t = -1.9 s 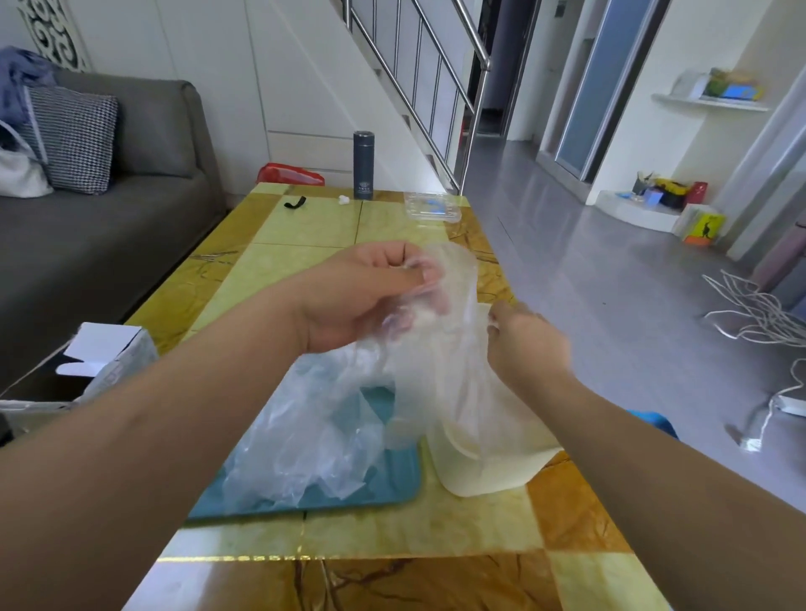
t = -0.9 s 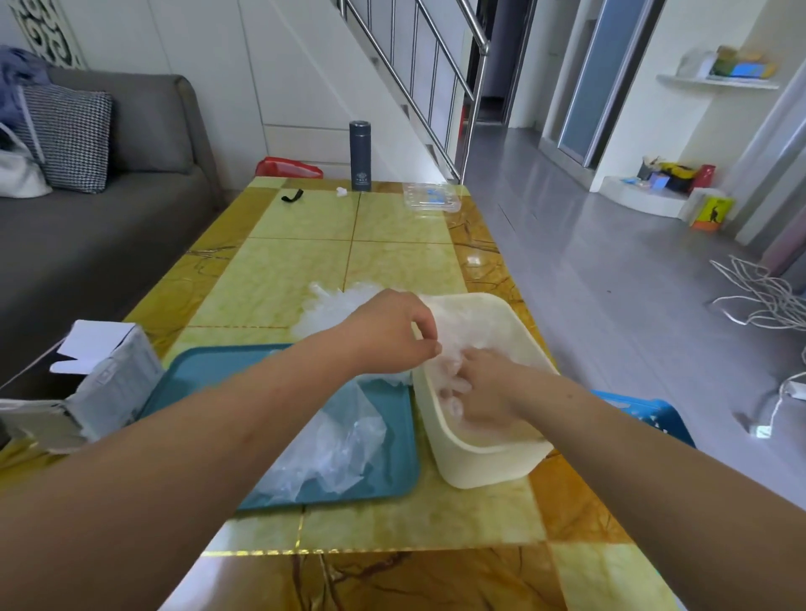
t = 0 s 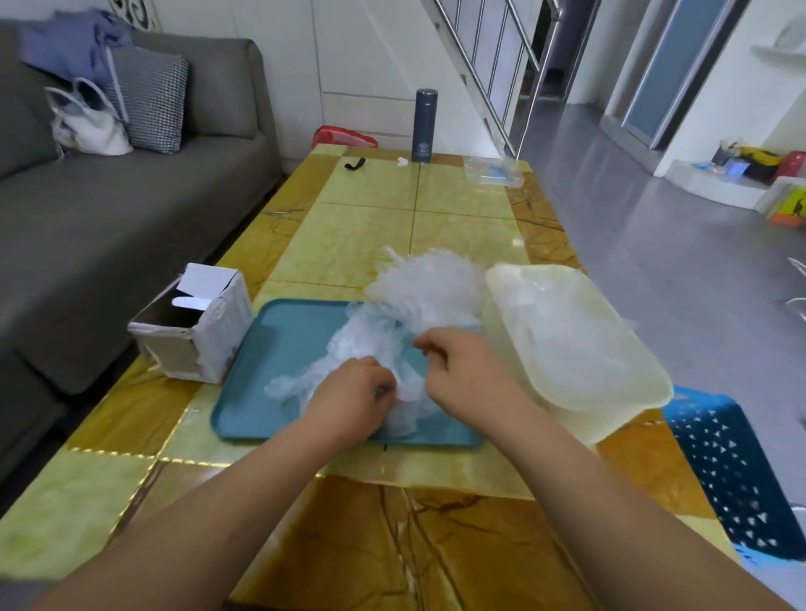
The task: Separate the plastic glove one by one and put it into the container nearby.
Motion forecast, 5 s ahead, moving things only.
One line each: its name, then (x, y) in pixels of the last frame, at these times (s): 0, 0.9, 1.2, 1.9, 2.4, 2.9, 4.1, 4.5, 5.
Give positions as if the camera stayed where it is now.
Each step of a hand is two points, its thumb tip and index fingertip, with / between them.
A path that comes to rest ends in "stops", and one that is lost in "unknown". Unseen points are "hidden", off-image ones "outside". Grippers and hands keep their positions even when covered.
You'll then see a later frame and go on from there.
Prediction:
clear plastic glove: (384, 378) (378, 373) (381, 409) (411, 395) (382, 455) (404, 478) (407, 383) (450, 433) (600, 489)
clear plastic glove: hidden hidden hidden hidden hidden (347, 350) (379, 357) (429, 320) (589, 295)
left hand: (392, 393)/(393, 397) (327, 315)/(385, 368) (393, 383)/(390, 391) (305, 326)/(297, 317) (388, 367)/(393, 385) (354, 371)/(341, 392) (389, 273)/(388, 284) (394, 287)/(396, 289) (603, 237)/(613, 240)
right hand: (434, 360)/(412, 343) (418, 363)/(421, 378) (397, 387)/(404, 394) (417, 376)/(422, 377) (397, 395)/(394, 402) (410, 422)/(419, 433) (444, 339)/(453, 346) (480, 392)/(487, 400) (590, 454)/(580, 444)

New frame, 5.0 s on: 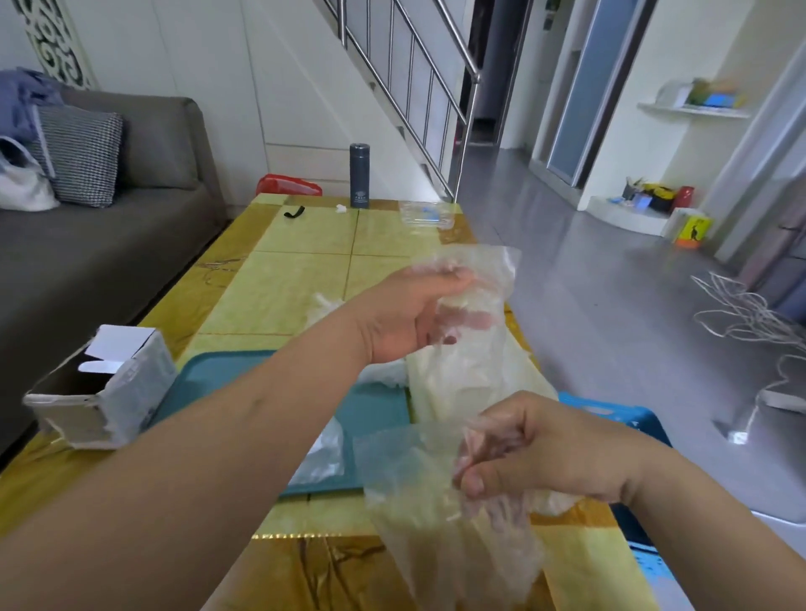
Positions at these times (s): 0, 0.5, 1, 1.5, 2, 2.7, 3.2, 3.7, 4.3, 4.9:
clear plastic glove: (447, 517) (491, 411) (493, 409) (475, 373) (476, 359) (455, 384) (455, 384) hidden hidden hidden
clear plastic glove: (469, 334) (472, 309) hidden hidden hidden hidden hidden hidden hidden hidden
clear plastic glove: hidden hidden hidden hidden hidden hidden (277, 418) (296, 415) (326, 415) (251, 423)
left hand: (473, 283)/(482, 285) (465, 323)/(459, 332) (455, 317)/(453, 327) (439, 332)/(421, 323) (443, 356)/(436, 354) (370, 379)/(382, 375) (300, 442)/(295, 454) (286, 390)/(295, 417) (335, 471)/(334, 419) (244, 385)/(229, 397)
right hand: (461, 484)/(455, 475) (507, 378)/(509, 385) (496, 376)/(492, 385) (464, 335)/(469, 338) (457, 391)/(446, 348) (463, 363)/(445, 338) (341, 451)/(328, 421) (309, 415)/(321, 390) (357, 402)/(345, 402) (256, 440)/(321, 324)

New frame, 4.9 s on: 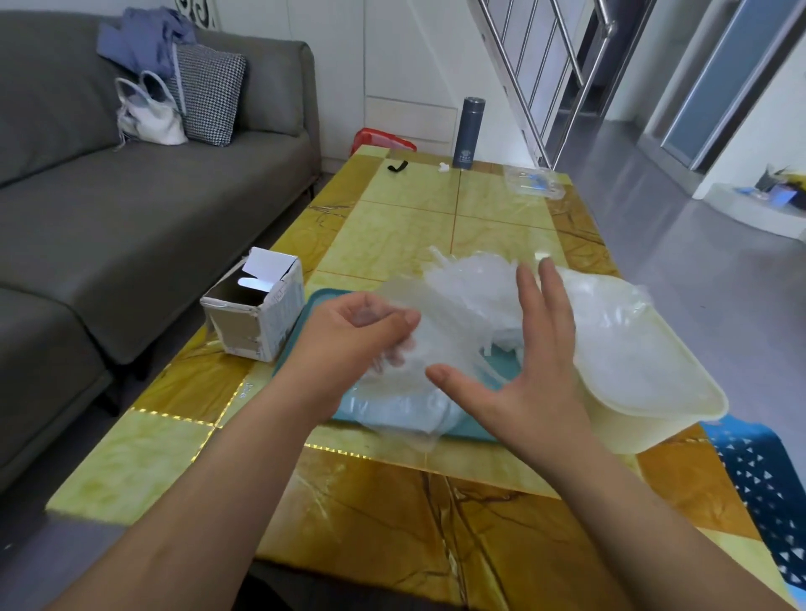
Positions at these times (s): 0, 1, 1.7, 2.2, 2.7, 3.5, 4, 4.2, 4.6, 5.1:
clear plastic glove: (422, 353) (477, 410) (793, 527) outside (691, 329) (687, 334) (668, 361) (668, 361) hidden hidden
clear plastic glove: (416, 365) (433, 387) (639, 303) (626, 337) hidden hidden hidden hidden hidden hidden
clear plastic glove: hidden hidden hidden hidden hidden hidden (456, 389) (431, 377) (458, 383) (447, 407)
clear plastic glove: hidden hidden hidden hidden hidden hidden hidden (418, 376) (449, 383) (434, 401)
left hand: (417, 316)/(405, 324) (401, 316)/(413, 326) (655, 230)/(668, 236) (601, 294)/(601, 306) (556, 278)/(570, 282) (586, 324)/(583, 325) (488, 404)/(468, 387) (449, 438)/(434, 421) (457, 373)/(444, 382) (436, 355)/(428, 359)
right hand: (437, 369)/(509, 266) (520, 343)/(495, 359) (614, 442)/(595, 459) (718, 379)/(690, 397) (652, 261)/(654, 277) (585, 344)/(571, 307) (609, 320)/(589, 296) (504, 357)/(479, 343) (452, 387)/(457, 395) (473, 393)/(464, 377)

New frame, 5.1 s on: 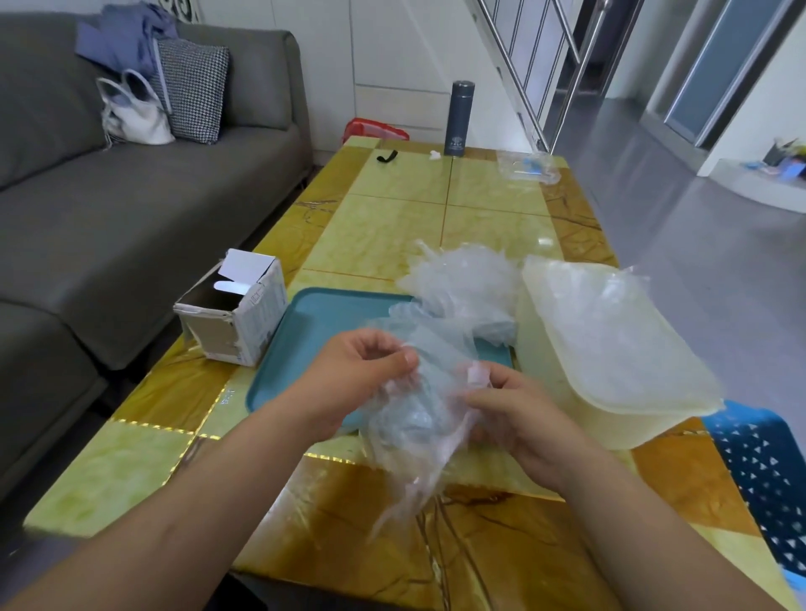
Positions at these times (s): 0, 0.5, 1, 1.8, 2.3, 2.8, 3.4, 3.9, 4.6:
clear plastic glove: (426, 409) (421, 410) (441, 441) (725, 379) (599, 343) (605, 320) (620, 360) hidden hidden
clear plastic glove: (413, 403) (398, 384) (349, 343) hidden hidden hidden hidden hidden hidden
bunch of clear plastic gloves: (466, 287) (466, 287) (466, 287) (466, 287) (466, 287) (466, 287) (466, 287) (457, 289) (432, 288)
left hand: (415, 356)/(407, 360) (394, 331)/(399, 333) (329, 282)/(339, 290) unknown
right hand: (453, 394)/(445, 377) (446, 378)/(441, 390) (474, 404)/(454, 400) (715, 285)/(689, 307) (592, 291)/(601, 297) (581, 363)/(564, 322) (608, 300)/(578, 271) (445, 257)/(477, 226) (412, 248)/(421, 267)

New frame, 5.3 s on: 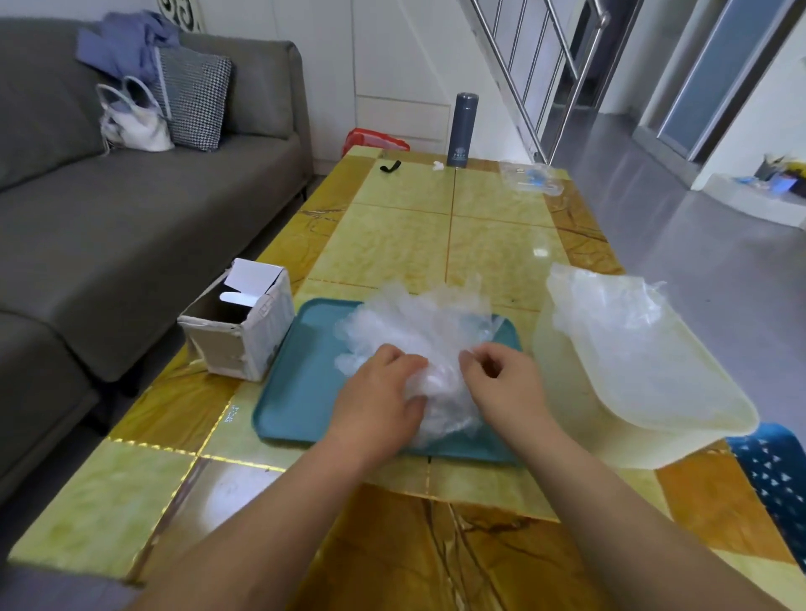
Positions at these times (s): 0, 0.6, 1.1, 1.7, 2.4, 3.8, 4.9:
bunch of clear plastic gloves: (422, 353) (427, 376) stops
clear plastic glove: hidden (442, 356) (435, 348) (480, 255) (568, 303) (679, 333) (653, 360)
clear plastic glove: hidden hidden (452, 349) (521, 271) (630, 347) hidden hidden
left hand: (421, 395)/(426, 360) (448, 370)/(459, 306) (384, 328)/(404, 331) (432, 183)/(390, 226) (533, 241)/(536, 260) (628, 246)/(629, 260) (562, 310)/(573, 305)
right hand: (463, 355)/(471, 382) (445, 366)/(474, 367) (503, 330)/(484, 332) (564, 239)/(569, 234) (645, 280)/(644, 288) (715, 261)/(712, 260) (616, 323)/(592, 292)

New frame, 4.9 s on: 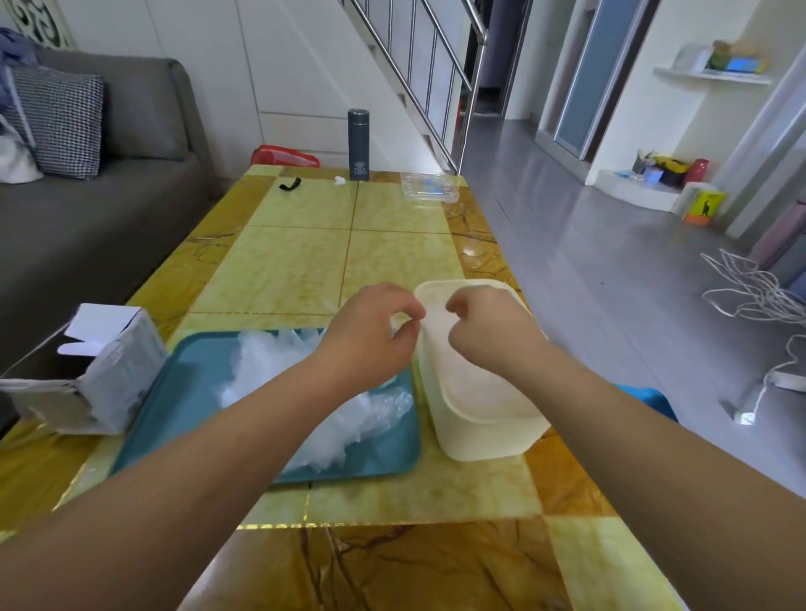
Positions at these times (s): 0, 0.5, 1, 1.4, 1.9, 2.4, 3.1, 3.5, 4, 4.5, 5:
clear plastic glove: hidden hidden (304, 390) (346, 402) (385, 478) (380, 520) (333, 476) (357, 422) (461, 381) (501, 362) hidden
clear plastic glove: hidden hidden hidden hidden hidden (303, 433) (280, 449) (300, 418) (309, 401) (412, 324) (504, 356)
left hand: (412, 322)/(422, 316) (310, 407)/(312, 394) (285, 355)/(289, 348) (281, 373)/(273, 385) (294, 418)/(296, 421) (293, 415)/(295, 422) (246, 352)/(286, 381) (242, 360)/(253, 363) (301, 313)/(310, 321) (411, 283)/(452, 251) (484, 320)/(481, 308)
right hand: (463, 327)/(447, 299) (355, 415)/(332, 387) (331, 379)/(313, 359) (324, 380)/(330, 386) (350, 395)/(371, 415) (329, 459)/(338, 479) (316, 392)/(305, 405) (369, 363)/(360, 374) (412, 317)/(420, 325) (471, 314)/(487, 285) (527, 287)/(530, 276)

